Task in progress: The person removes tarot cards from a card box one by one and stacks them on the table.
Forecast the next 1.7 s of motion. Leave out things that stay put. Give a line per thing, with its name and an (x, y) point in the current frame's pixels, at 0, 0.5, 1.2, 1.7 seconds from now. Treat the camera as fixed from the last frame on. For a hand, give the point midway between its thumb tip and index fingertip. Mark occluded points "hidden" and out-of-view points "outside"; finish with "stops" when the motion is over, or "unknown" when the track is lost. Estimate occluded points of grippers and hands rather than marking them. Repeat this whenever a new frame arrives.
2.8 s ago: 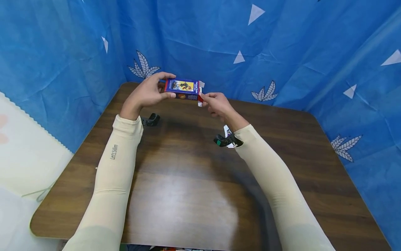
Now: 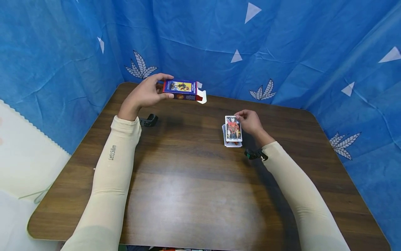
right hand: (237, 116) (235, 122) (234, 124) (230, 113)

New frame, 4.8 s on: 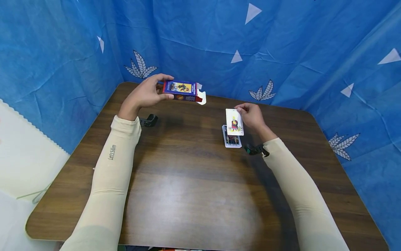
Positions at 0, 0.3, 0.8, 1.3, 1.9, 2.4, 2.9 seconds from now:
white tarot card with red and gold figure: (234, 122) (232, 132) (233, 134) stops
right hand: (238, 108) (236, 117) (237, 121) (234, 124) stops

